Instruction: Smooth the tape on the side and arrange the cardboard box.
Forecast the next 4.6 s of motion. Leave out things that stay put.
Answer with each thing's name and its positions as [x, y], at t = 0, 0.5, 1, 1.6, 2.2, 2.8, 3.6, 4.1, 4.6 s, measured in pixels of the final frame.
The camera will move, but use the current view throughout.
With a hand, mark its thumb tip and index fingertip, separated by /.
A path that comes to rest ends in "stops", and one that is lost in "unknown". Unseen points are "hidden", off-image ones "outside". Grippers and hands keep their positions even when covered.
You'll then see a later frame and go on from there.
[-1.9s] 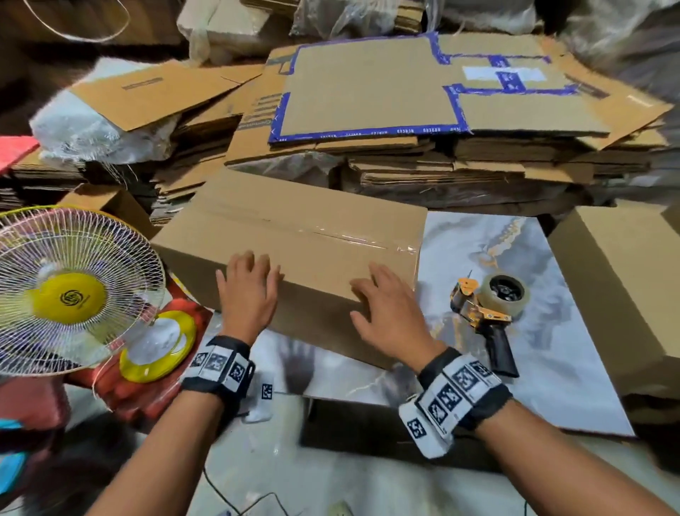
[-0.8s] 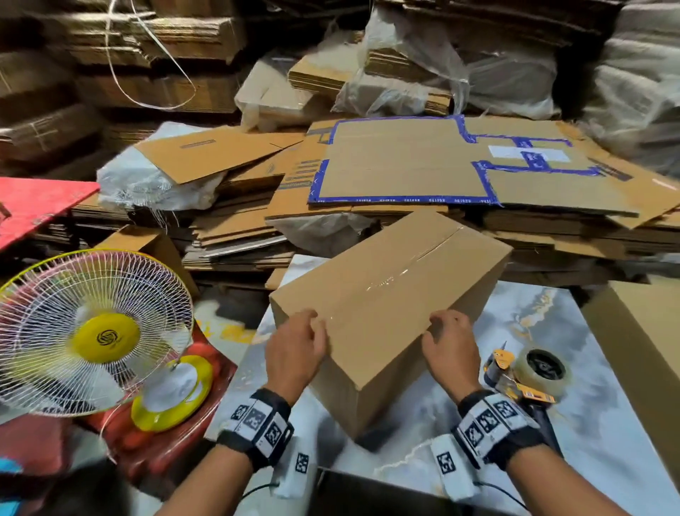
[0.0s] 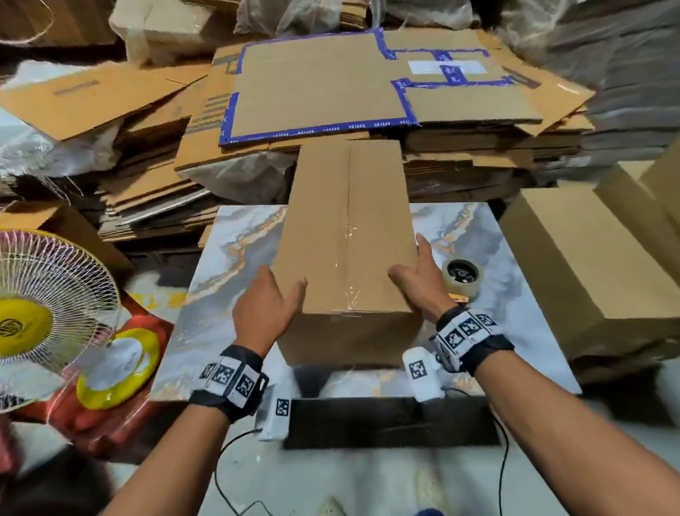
orange and black tape dispenser: [460, 285] [457, 282] [449, 291] [466, 244] [394, 212] [348, 219] [308, 275] stops
left hand: [301, 279]/[275, 287] [391, 279]/[368, 266] [422, 283]/[398, 264] [426, 272]/[405, 263] [349, 240]/[359, 240] [318, 278]/[330, 271] [245, 303]/[240, 321] [266, 316]/[259, 332] [248, 308]/[259, 313]
right hand: [391, 271]/[405, 240] [462, 283]/[456, 281] [435, 316]/[442, 330] [456, 289]/[462, 288] [425, 261]/[432, 263] [391, 262]/[401, 262] [357, 292]/[373, 287] [345, 299]/[367, 291] [357, 296]/[368, 294]

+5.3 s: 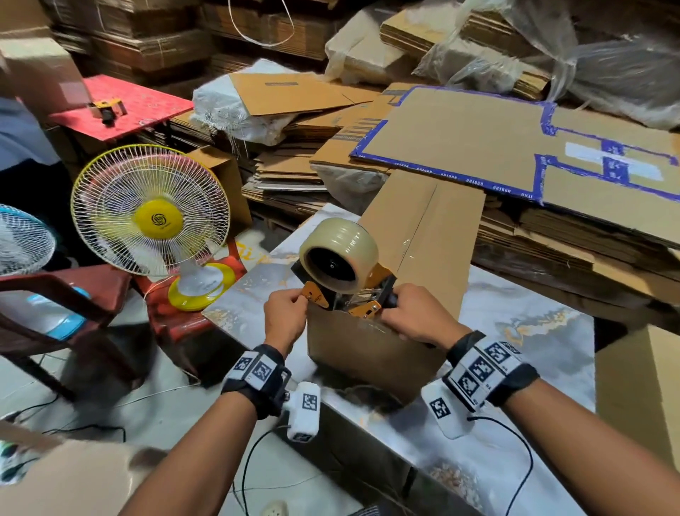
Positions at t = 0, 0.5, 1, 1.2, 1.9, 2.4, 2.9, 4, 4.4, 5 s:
orange and black tape dispenser: [345, 277] [419, 307] [418, 306] [465, 322] [505, 339] [509, 363] [525, 401] [566, 400] stops
left hand: [300, 300]/[306, 313] [313, 282]/[305, 313] [348, 332]/[363, 316] [346, 325]/[357, 302] [401, 346]/[423, 317] [401, 355]/[416, 319] [441, 356]/[420, 313] [451, 369]/[422, 316] [435, 374]/[421, 315] [411, 371]/[423, 314]
right hand: [378, 313]/[389, 316] [454, 348]/[472, 352] [451, 345]/[471, 351] [494, 360]/[521, 371] [533, 380]/[566, 391] [538, 410]/[565, 422] [494, 435]/[504, 443] [493, 304]/[467, 287] [469, 328]/[472, 319] [487, 316]/[482, 303]

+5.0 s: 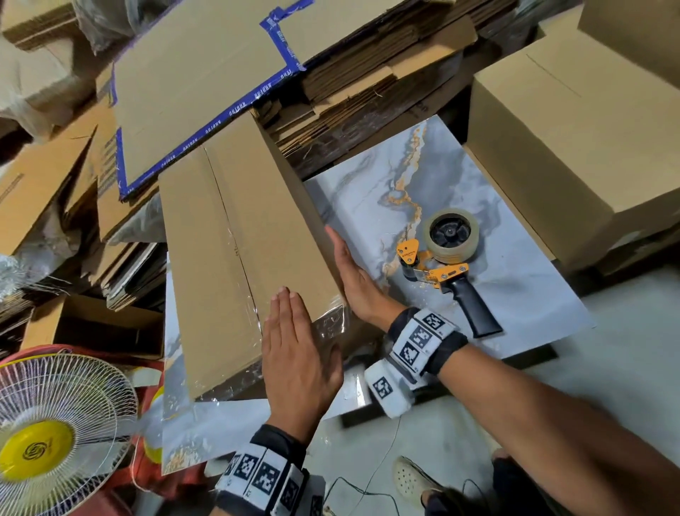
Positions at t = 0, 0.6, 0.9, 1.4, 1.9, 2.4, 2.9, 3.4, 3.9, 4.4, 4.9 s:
left hand: [334, 348]/[291, 297] [332, 355]/[292, 300] [345, 343]/[296, 291] [262, 338]/[239, 301] [268, 340]/[238, 303] [268, 338]/[237, 304] [231, 332]/[238, 303] [131, 382]/[150, 351] [166, 362]/[198, 331] [147, 381]/[178, 347] [124, 421]/[133, 383]
right hand: [335, 242]/[329, 226] [320, 246]/[314, 228] [322, 272]/[297, 250] [329, 308]/[308, 283] [329, 310]/[311, 286] [330, 315]/[314, 287] [285, 341]/[285, 309] [280, 344]/[278, 307] [260, 333]/[273, 309] [255, 331]/[271, 309] [256, 327]/[269, 308]

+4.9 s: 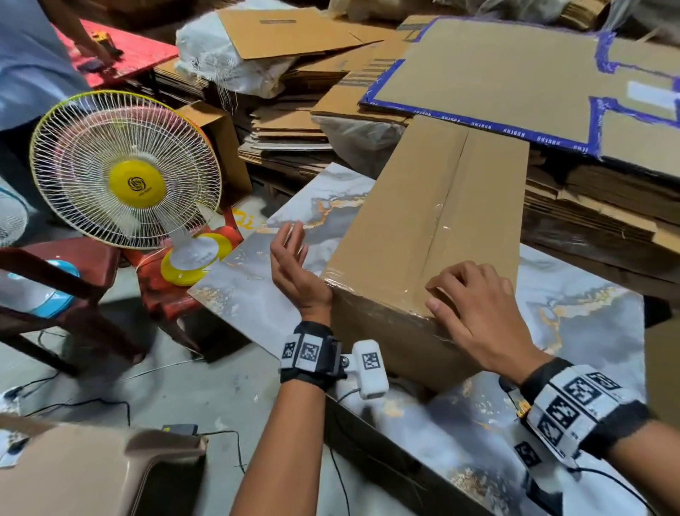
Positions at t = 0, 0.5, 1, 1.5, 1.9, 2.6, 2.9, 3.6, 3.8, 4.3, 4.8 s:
left hand: [275, 244]/[291, 225] [345, 283]/[299, 263] [343, 277]/[306, 250] [366, 275]/[315, 255] [385, 319]/[343, 285] [397, 302]/[397, 255] [394, 307]/[389, 255] [346, 235]/[351, 227] [324, 235]/[304, 215] [344, 261]/[309, 240] [364, 285]/[378, 236]
right hand: [430, 295]/[431, 289] [429, 293]/[430, 289] [420, 303]/[433, 291] [420, 303]/[435, 291] [409, 315]/[440, 293] [416, 312]/[437, 294] [403, 318]/[434, 295] [393, 297]/[418, 290] [406, 286]/[416, 286] [385, 301]/[416, 283] [378, 309]/[412, 265]

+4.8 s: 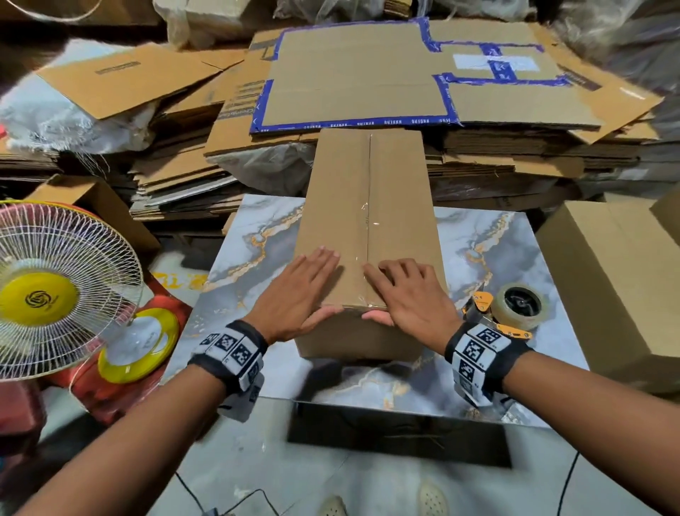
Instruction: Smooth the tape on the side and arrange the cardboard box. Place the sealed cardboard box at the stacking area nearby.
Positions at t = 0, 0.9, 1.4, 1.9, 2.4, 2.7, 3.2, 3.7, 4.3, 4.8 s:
brown cardboard box with clear tape: [368, 239] [368, 239] [368, 239] [368, 239] [368, 239] [368, 239] [368, 249] [502, 180] [634, 16] outside
left hand: [342, 302]/[333, 255] [350, 309]/[326, 262] [331, 276]/[324, 262] [293, 282]/[267, 286] [330, 280]/[296, 246] [325, 277]/[310, 250] [318, 263]/[324, 267] [523, 177]/[523, 177] outside outside
right hand: [361, 316]/[371, 266] [375, 306]/[382, 260] [417, 282]/[410, 266] [418, 277]/[419, 264] [372, 312]/[381, 271] [379, 311]/[377, 267] [438, 261]/[439, 272] outside outside outside

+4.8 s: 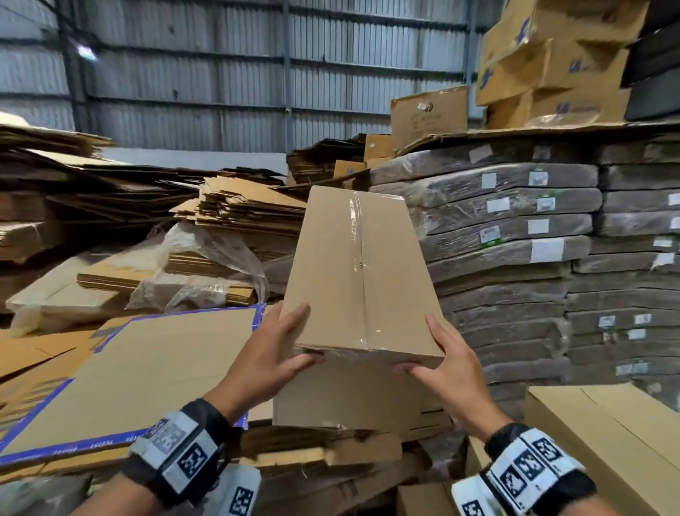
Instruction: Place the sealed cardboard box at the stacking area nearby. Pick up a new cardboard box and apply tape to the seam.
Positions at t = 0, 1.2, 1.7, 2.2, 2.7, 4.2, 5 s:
brown cardboard box with untaped flaps: [611, 445] [611, 445] [611, 445] [611, 445] outside outside outside
left hand: [322, 356]/[306, 298] [383, 295]/[376, 272] [414, 407]/[394, 359] outside outside/[675, 515] outside outside
right hand: [393, 369]/[425, 313] [396, 292]/[409, 274] [449, 398]/[461, 362] outside outside outside outside

